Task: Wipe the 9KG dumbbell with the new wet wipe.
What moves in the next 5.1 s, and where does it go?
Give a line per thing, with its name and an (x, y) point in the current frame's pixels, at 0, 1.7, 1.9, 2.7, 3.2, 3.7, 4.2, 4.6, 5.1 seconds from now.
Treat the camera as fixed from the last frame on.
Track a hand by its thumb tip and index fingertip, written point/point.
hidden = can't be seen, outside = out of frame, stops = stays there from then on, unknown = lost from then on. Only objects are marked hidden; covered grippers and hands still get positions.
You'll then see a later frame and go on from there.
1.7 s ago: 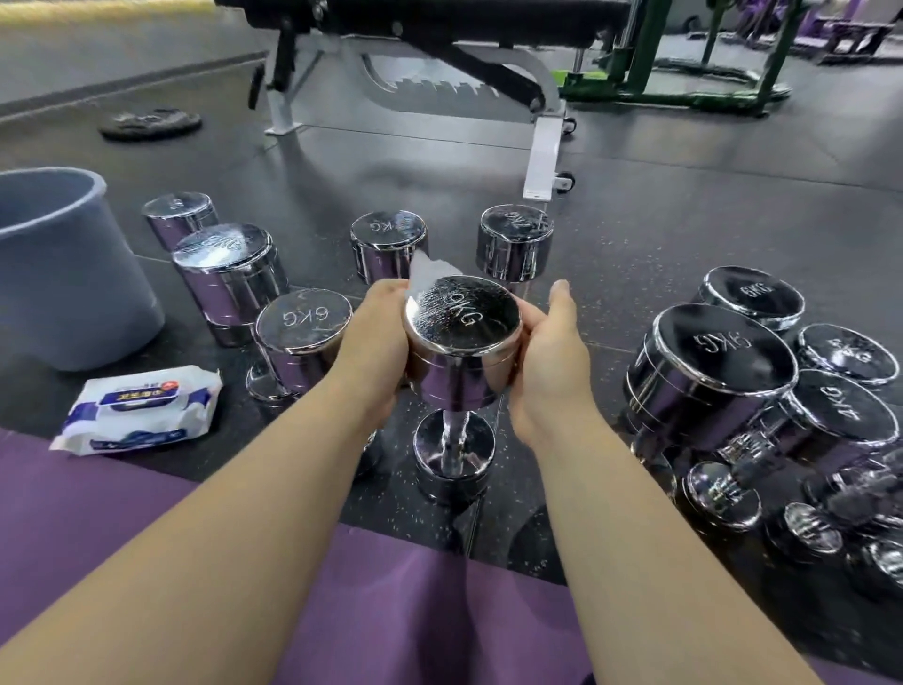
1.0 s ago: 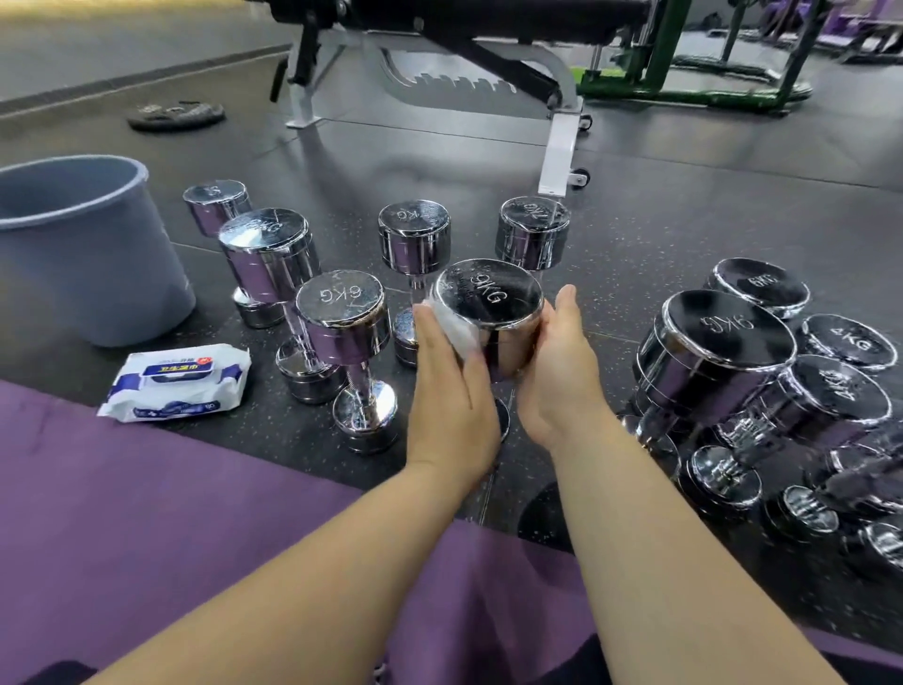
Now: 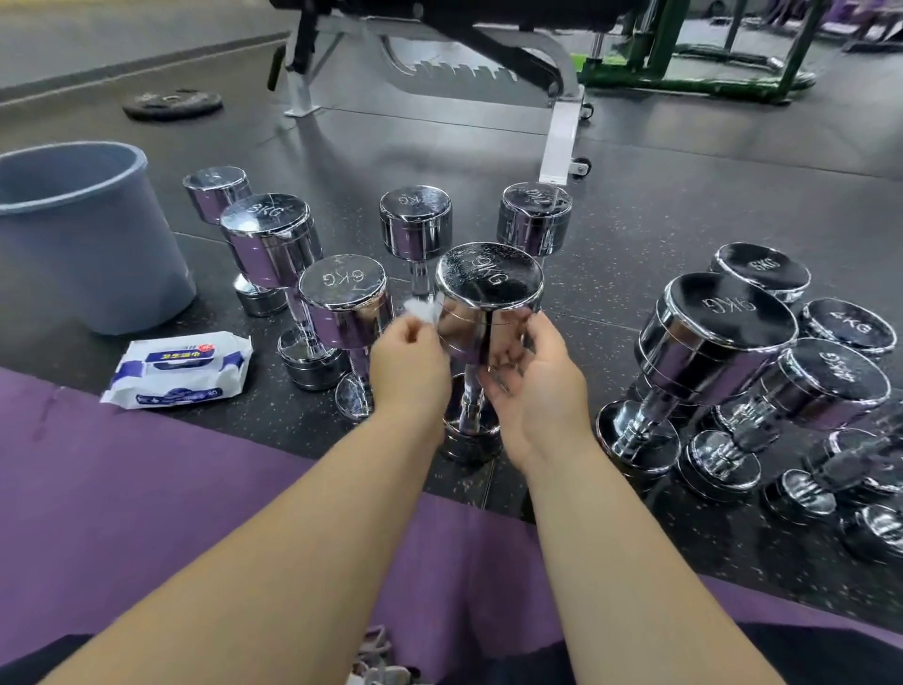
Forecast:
white wet wipe: (420, 309) hidden (499, 363) (475, 364) (461, 364) (517, 354) hidden hidden hidden
left hand: (426, 339)/(441, 344) (433, 354)/(436, 331) (438, 358)/(451, 353) (441, 308)/(460, 320) (430, 333)/(463, 348) (429, 336)/(450, 350) (416, 283)/(480, 314) (436, 303)/(452, 303) (442, 290)/(474, 290)

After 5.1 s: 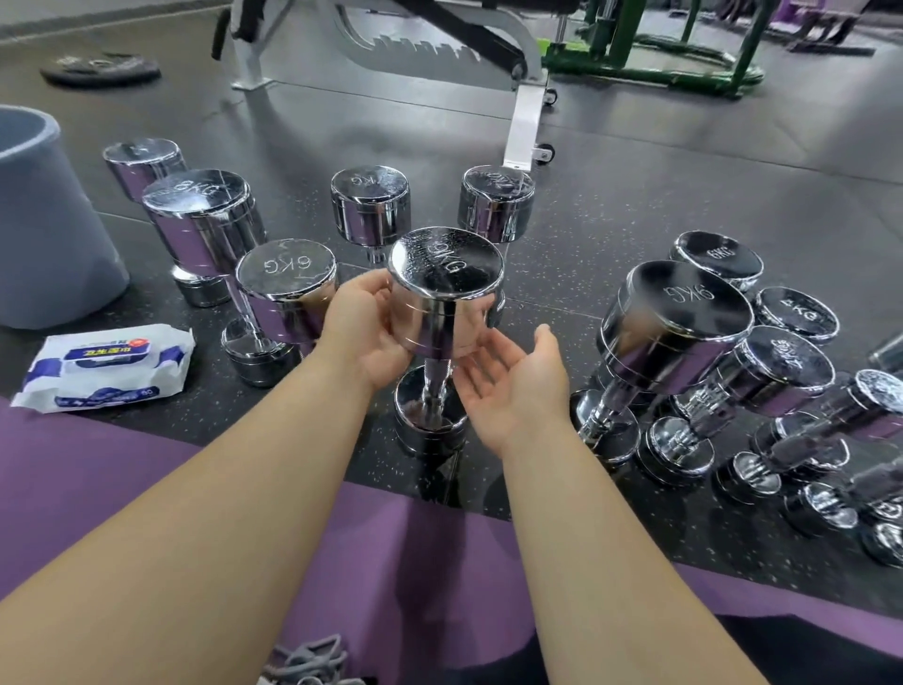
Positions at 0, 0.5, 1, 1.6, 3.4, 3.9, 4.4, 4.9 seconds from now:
chrome 9KG dumbbell: (440, 323) (442, 322) (441, 320) (442, 306) (473, 395) (448, 400) stops
white wet wipe: hidden (386, 325) (385, 339) hidden (501, 400) hidden hidden hidden
left hand: (399, 278)/(434, 278) (384, 310)/(402, 297) (395, 309)/(405, 306) (451, 393)/(443, 395) (462, 406)/(459, 397) (410, 390)/(426, 400) (418, 390)/(427, 400) (408, 386)/(421, 396)
right hand: (534, 325)/(472, 329) (541, 314)/(482, 315) (524, 304)/(486, 302) (380, 307)/(501, 226) (486, 409)/(483, 410) unknown

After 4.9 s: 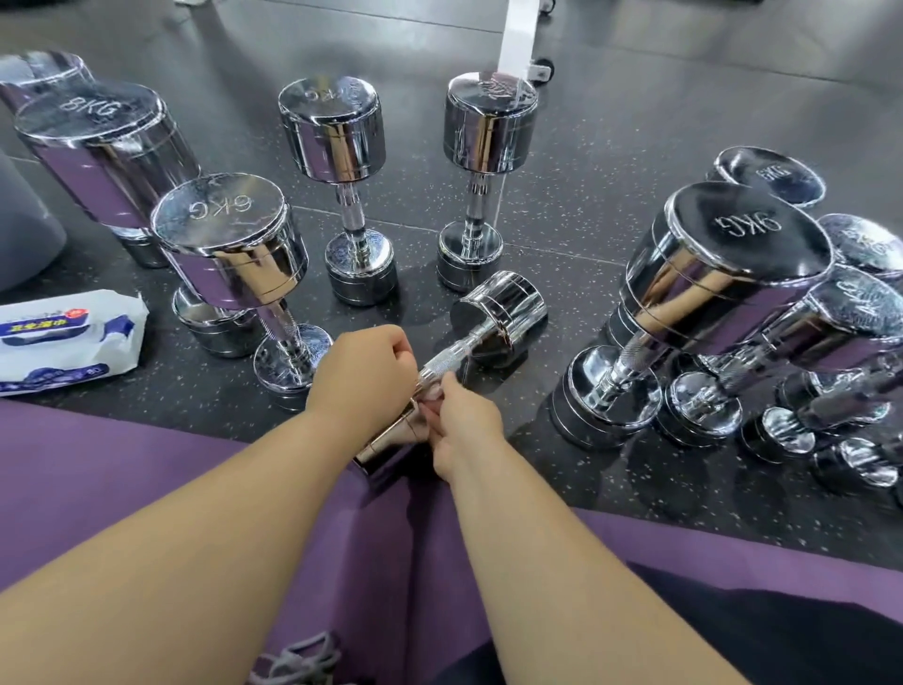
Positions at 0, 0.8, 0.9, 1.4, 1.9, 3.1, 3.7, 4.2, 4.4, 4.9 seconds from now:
chrome 9KG dumbbell: (443, 364) (439, 365) (431, 371) (435, 368) (421, 384) (426, 376) (427, 393) (432, 395) (434, 376) (438, 370)
white wet wipe: hidden (474, 324) (473, 313) (443, 325) (425, 353) (437, 348) (429, 357) (422, 365) (482, 372) (435, 395)
left hand: (392, 352)/(408, 362) (394, 350)/(410, 361) (391, 349)/(407, 360) (393, 351)/(409, 358) (382, 346)/(398, 356) (377, 340)/(393, 351) (376, 355)/(383, 384) (388, 360)/(388, 386) (353, 343)/(360, 372) (352, 342)/(348, 371)
right hand: (440, 379)/(429, 388) (480, 357)/(459, 349) (472, 345)/(464, 336) (467, 381)/(452, 365) (449, 384)/(417, 366) (453, 352)/(438, 353) (447, 383)/(411, 382) (447, 367)/(436, 375) (487, 374)/(494, 368) (446, 412)/(430, 388)

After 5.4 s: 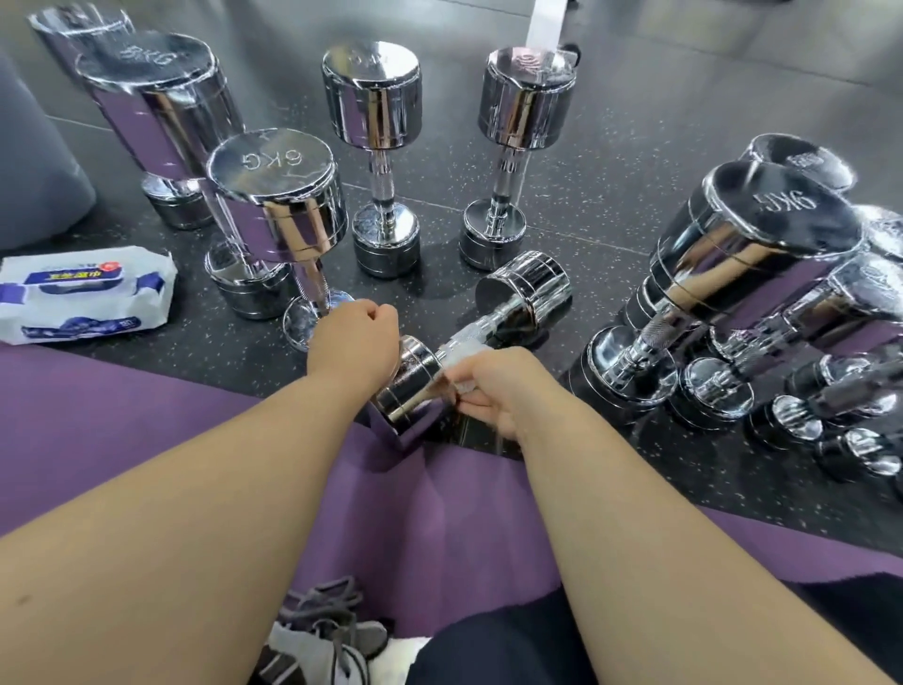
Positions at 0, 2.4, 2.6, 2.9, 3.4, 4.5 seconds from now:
chrome 9KG dumbbell: (459, 349) (524, 346) (532, 328) (530, 321) (498, 248) (490, 278)
white wet wipe: (460, 359) hidden (538, 414) (573, 370) (535, 282) (487, 127)
left hand: (377, 312)/(384, 335) (516, 469)/(491, 381) (530, 441)/(507, 355) (573, 308)/(549, 282) (497, 134)/(524, 184) (441, 177)/(489, 205)

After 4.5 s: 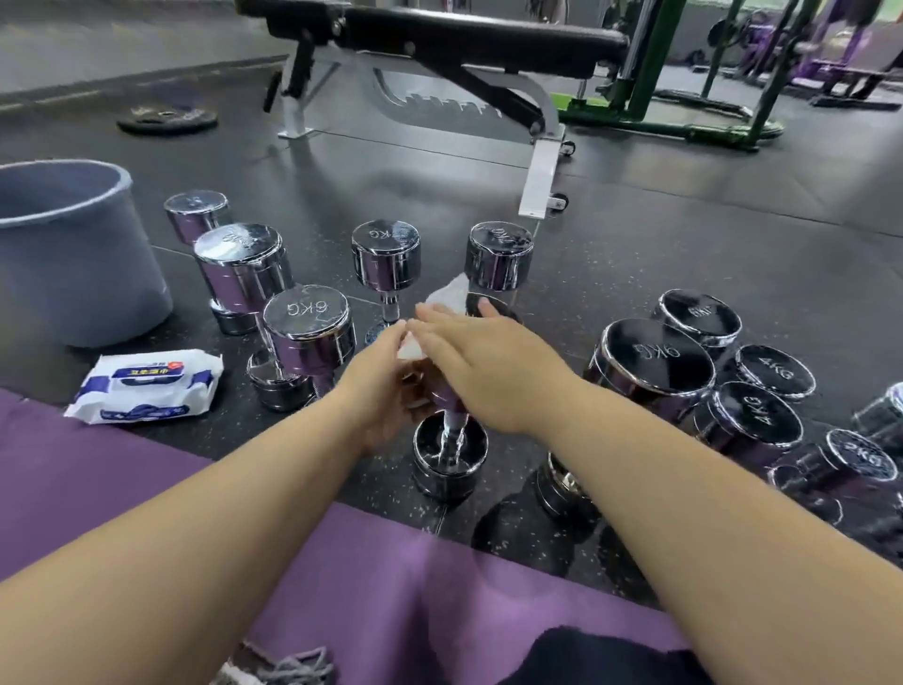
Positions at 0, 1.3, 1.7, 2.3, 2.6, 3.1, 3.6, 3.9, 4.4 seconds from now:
chrome 9KG dumbbell: (447, 395) (405, 350) (438, 364) (433, 362) (420, 361) (380, 356) (412, 362) (434, 370) (444, 383)
white wet wipe: (443, 301) (505, 317) (486, 303) (462, 284) (453, 288) (437, 294) (429, 316) (423, 330) (414, 353)
left hand: (418, 324)/(451, 343) (424, 336)/(432, 349) (412, 331)/(422, 350) (411, 336)/(422, 347) (397, 323)/(414, 313) (431, 304)/(447, 316) (429, 377)/(449, 378) (425, 334)/(445, 310) (421, 367)/(448, 352)
right hand: (431, 322)/(415, 320) (496, 331)/(492, 314) unknown

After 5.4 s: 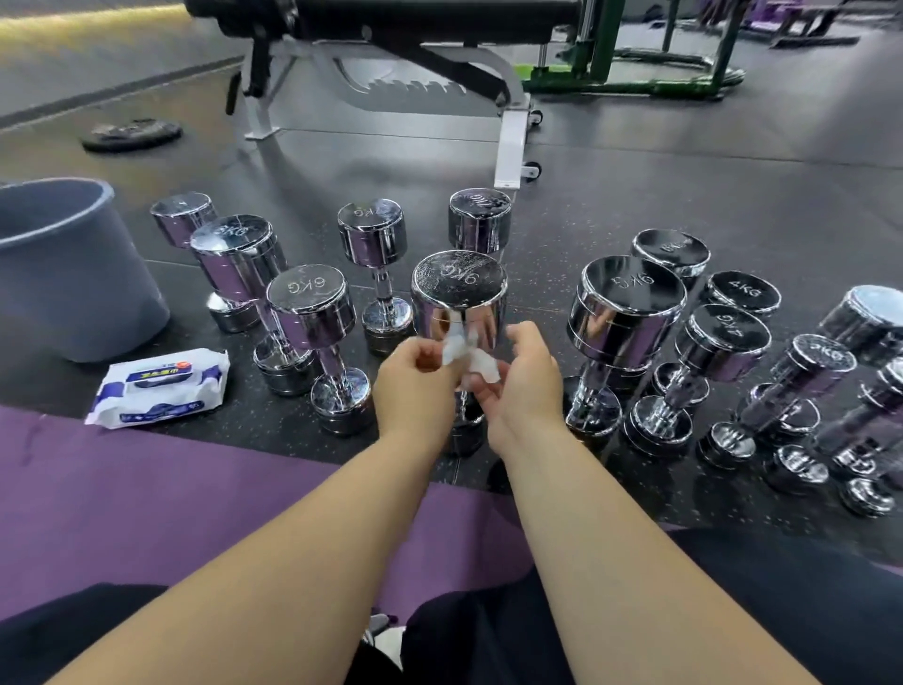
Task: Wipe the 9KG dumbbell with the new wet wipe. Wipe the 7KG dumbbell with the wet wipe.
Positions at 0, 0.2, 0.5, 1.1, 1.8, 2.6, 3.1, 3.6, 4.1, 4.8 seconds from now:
chrome 9KG dumbbell: (460, 308) (460, 308) (460, 308) (456, 316) (456, 304) (468, 249) (578, 198) (592, 225) (549, 256) (549, 256)
white wet wipe: (467, 352) (474, 318) (498, 326) (496, 355) (494, 356) (527, 311) (615, 236) (561, 238) (520, 240) (478, 367)
chrome 7KG dumbbell: (478, 237) (478, 237) (478, 237) (478, 237) (478, 237) (478, 237) (478, 237) (478, 237) (475, 242) (447, 332)
left hand: (467, 336)/(460, 348) (475, 329)/(483, 323) (412, 311)/(416, 292) (419, 312)/(427, 300) (433, 263)/(458, 295) (444, 253)/(453, 271) (537, 208)/(555, 225) (559, 212)/(561, 245) (478, 183)/(482, 218) (441, 283)/(462, 314)
right hand: (498, 333)/(493, 343) (475, 322)/(488, 320) (497, 326)/(505, 300) (497, 352)/(487, 335) (497, 276)/(465, 299) (439, 263)/(444, 298) (525, 195)/(537, 239) (541, 197)/(584, 215) (481, 190)/(491, 218) (442, 262)/(452, 317)

